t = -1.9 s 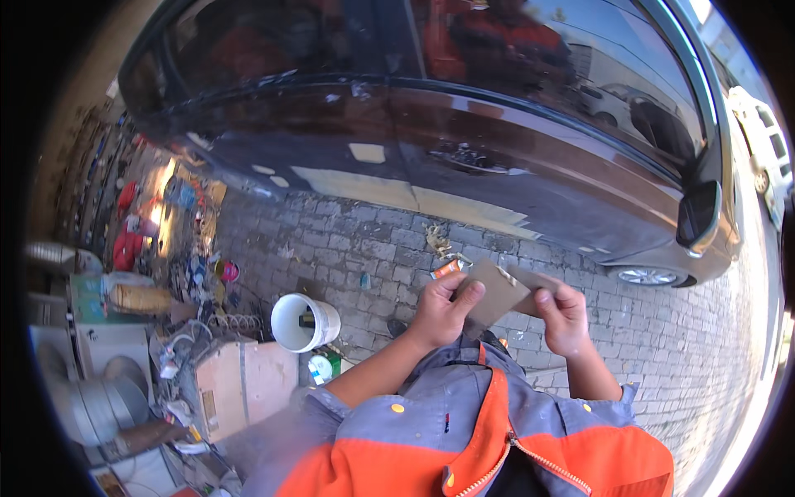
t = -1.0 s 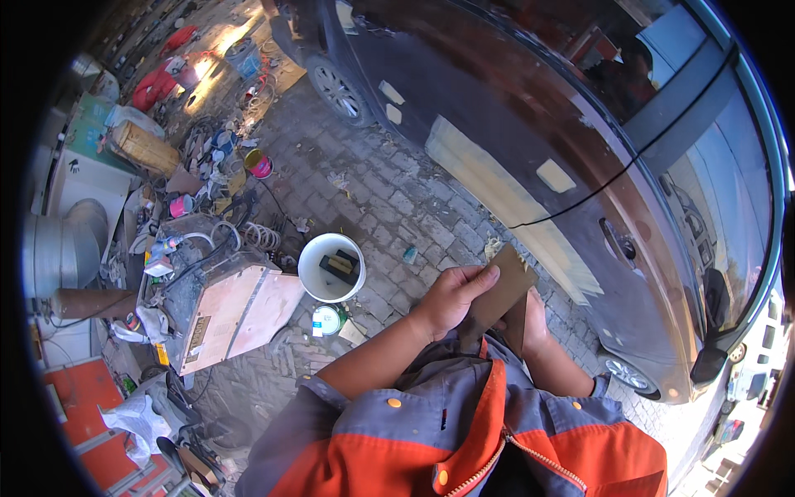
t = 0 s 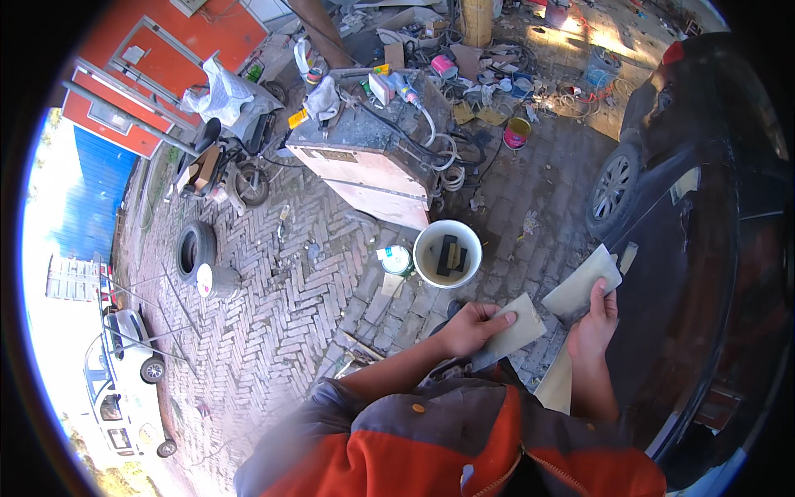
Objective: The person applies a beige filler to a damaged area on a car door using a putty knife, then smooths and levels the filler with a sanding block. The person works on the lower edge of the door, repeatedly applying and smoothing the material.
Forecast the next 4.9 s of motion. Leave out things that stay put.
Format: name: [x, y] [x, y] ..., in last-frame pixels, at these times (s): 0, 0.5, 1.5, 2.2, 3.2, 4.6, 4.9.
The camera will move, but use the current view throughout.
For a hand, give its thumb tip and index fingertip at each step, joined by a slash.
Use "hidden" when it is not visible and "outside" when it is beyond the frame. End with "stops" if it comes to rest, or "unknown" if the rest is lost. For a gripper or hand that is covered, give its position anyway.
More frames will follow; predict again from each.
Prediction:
metal putty scraper blade: [511, 331] [518, 223] hidden [460, 215] [490, 343] [499, 372] [493, 412]
metal putty scraper blade: [581, 285] [552, 249] [554, 131] [448, 177] [427, 351] [426, 398] [454, 406]
left hand: [515, 318]/[513, 331] [513, 212]/[522, 223] [549, 161]/[541, 156] [456, 213]/[463, 211] [477, 359]/[478, 342] [491, 378]/[481, 374] [488, 418]/[481, 412]
right hand: [603, 284]/[592, 271] [564, 231]/[556, 234] [555, 118]/[548, 117] [456, 174]/[448, 185] [422, 350]/[422, 358] [424, 405]/[425, 404] [471, 404]/[467, 405]

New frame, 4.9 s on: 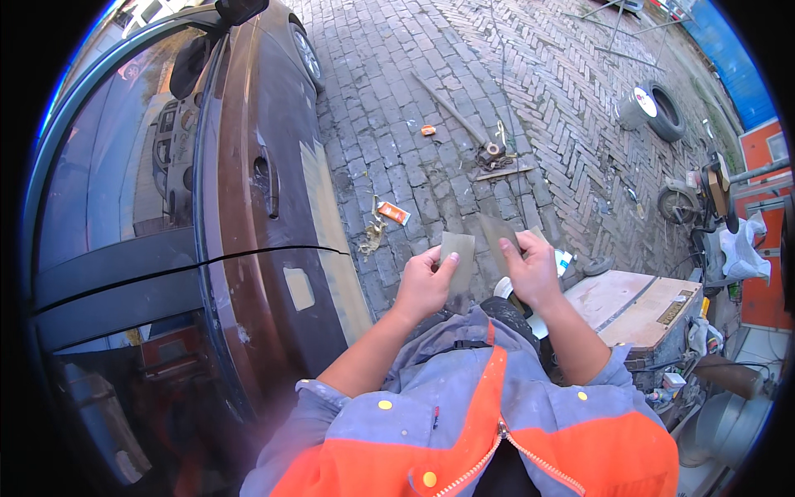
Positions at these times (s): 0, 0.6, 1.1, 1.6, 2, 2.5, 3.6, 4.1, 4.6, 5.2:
metal putty scraper blade: [456, 267] [455, 216] [552, 201] [532, 159] [530, 154] [545, 168] [520, 134] [400, 180] [409, 180] [396, 187]
metal putty scraper blade: [501, 244] hidden hidden hidden hidden hidden hidden [460, 169] [426, 164] [406, 179]
brown car front door: [230, 149] [230, 149] [227, 140] [289, 92] [315, 28] [358, 2] [377, 131] stops
left hand: [458, 260]/[463, 255] [402, 193]/[377, 182] [284, 191]/[261, 195] [468, 119]/[437, 106] [405, 8]/[350, 5] outside [523, 104]/[499, 80] [377, 202]/[388, 197] [445, 255]/[447, 258] [397, 211]/[387, 220]
right hand: [490, 259]/[487, 252] [464, 209]/[457, 207] [555, 198]/[551, 197] [535, 157]/[530, 157] [536, 151]/[531, 149] [550, 165]/[544, 164] [528, 133]/[522, 133] [427, 159]/[433, 174] [405, 174]/[413, 175] [396, 182]/[401, 183]

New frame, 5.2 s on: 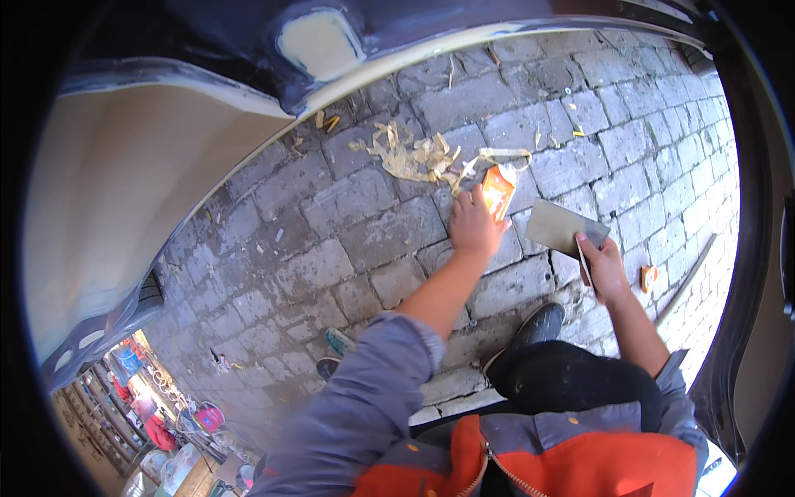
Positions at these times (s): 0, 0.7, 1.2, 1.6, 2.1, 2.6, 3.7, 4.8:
metal putty scraper blade: [565, 231] [591, 209] [588, 216] [585, 235] [545, 282] [540, 280] [545, 250] [539, 238]
metal putty scraper blade: [585, 265] [617, 268] [617, 278] [620, 297] [605, 334] [604, 329] [551, 354] [541, 337]
orange and white filler tube: [497, 193] [464, 244] [490, 280] [471, 298] [485, 312] [486, 310] [548, 297] [559, 282]
left hand: [499, 220]/[475, 194] [471, 236]/[470, 231] [500, 275]/[490, 231] [502, 279]/[497, 234] [460, 258]/[476, 280] [462, 253]/[469, 274] [537, 294]/[524, 258] [532, 287]/[536, 269]
right hand: [579, 236]/[573, 244] [612, 217]/[607, 232] [610, 225]/[601, 236] [612, 241]/[597, 246] [573, 280]/[555, 280] [569, 277]/[554, 290] [539, 308]/[548, 276] [545, 279]/[541, 274]

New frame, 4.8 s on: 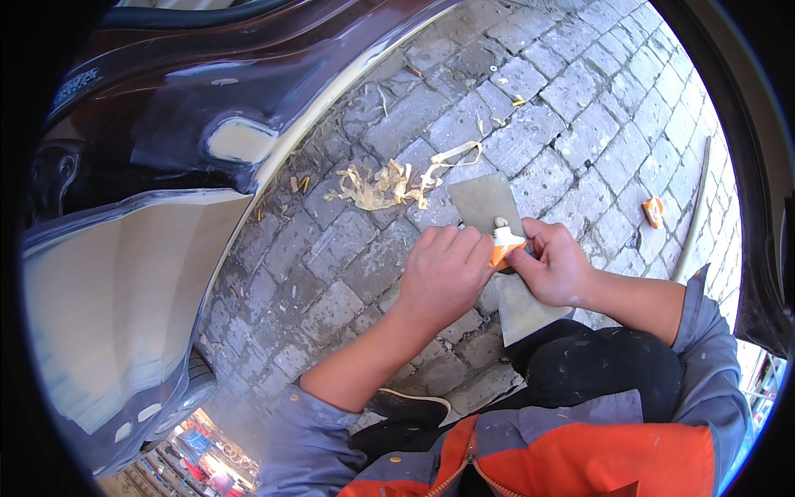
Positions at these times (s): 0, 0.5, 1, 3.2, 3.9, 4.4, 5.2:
metal putty scraper blade: [488, 216] [496, 210] [484, 223] [509, 209] [496, 215] [539, 178] [551, 153]
metal putty scraper blade: [527, 311] [531, 303] [553, 304] hidden [554, 275] [573, 243] [583, 226]
orange and white filler tube: [501, 248] [509, 243] [453, 263] [368, 247] stops
small green plastic spreader: [369, 369] [369, 369] [369, 369] hidden [463, 247] hidden hidden
left hand: [494, 264]/[486, 246] [490, 258]/[490, 247] [454, 254]/[452, 243] [382, 386]/[372, 384] [444, 236]/[455, 239] [391, 103]/[386, 57] [310, 131]/[318, 110]
right hand: [509, 253]/[505, 249] [510, 247]/[501, 243] [511, 249]/[491, 249] [524, 215]/[513, 232] [515, 222]/[500, 244] [553, 190]/[537, 209] [563, 171]/[543, 176]

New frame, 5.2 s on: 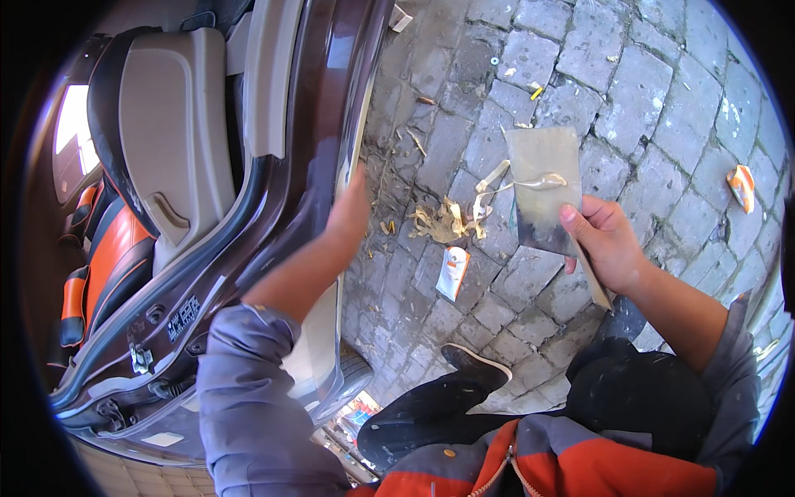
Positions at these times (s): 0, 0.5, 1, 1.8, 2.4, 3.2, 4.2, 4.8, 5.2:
metal putty scraper blade: [545, 190] [551, 232] [501, 259] [475, 233] [466, 218] [463, 250] [374, 208] [447, 212] [463, 245]
metal putty scraper blade: [591, 276] [588, 318] [547, 342] [575, 258] [541, 266] [463, 335] [450, 266] [481, 290] [462, 331]
small green plastic spreader: hidden hidden hidden [592, 163] [582, 182] [506, 280] [483, 318] [532, 259] [504, 268]
left hand: [355, 219]/[355, 194] [355, 347]/[348, 337] [473, 308]/[470, 269] [474, 258]/[487, 227] [496, 244]/[488, 219] [461, 288]/[470, 270] [390, 240]/[408, 215] [442, 238]/[456, 224] [448, 276]/[463, 257]
right hand: [560, 212]/[542, 222] [561, 252]/[550, 254] [514, 287]/[507, 282] [584, 197]/[590, 167] [577, 191]/[588, 158] [537, 294]/[491, 297] [476, 325]/[465, 293] [523, 271]/[510, 251] [536, 287]/[483, 284]

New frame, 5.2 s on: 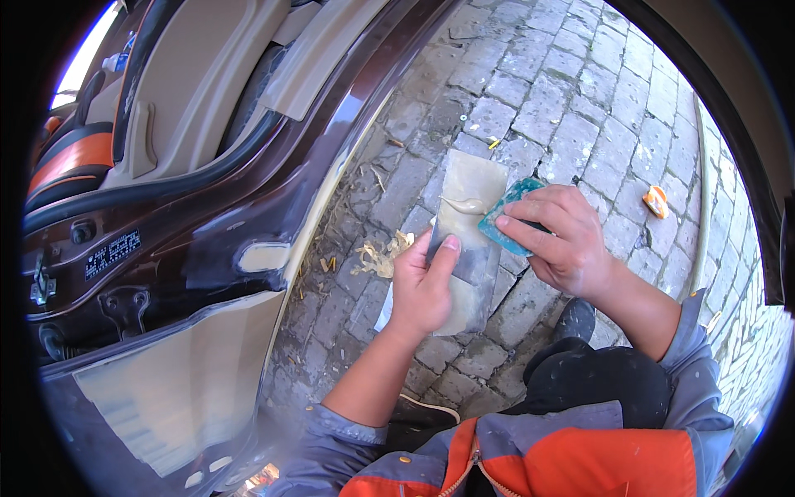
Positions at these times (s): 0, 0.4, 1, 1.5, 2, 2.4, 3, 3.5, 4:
metal putty scraper blade: [470, 211] [421, 215] [331, 349] [331, 337] [329, 334] [327, 338] stops
metal putty scraper blade: [461, 302] [407, 353] [343, 407] [342, 392] [343, 387] [341, 392] stops
small green plastic spreader: [514, 215] [500, 234] [434, 116] [409, 82] [422, 68] [391, 107] [340, 189] [424, 68] [386, 114]
left hand: [454, 240]/[465, 227] [405, 254]/[412, 244] [318, 367]/[326, 365] [324, 351]/[331, 354] [324, 346]/[331, 346] [321, 354]/[327, 351] stops
right hand: [534, 240]/[503, 221] [503, 245]/[480, 227] [431, 117]/[432, 111] [408, 86]/[406, 73] [421, 71]/[418, 57] [393, 115]/[387, 99] [349, 201]/[338, 184] [422, 71]/[420, 59] [388, 123]/[382, 107]

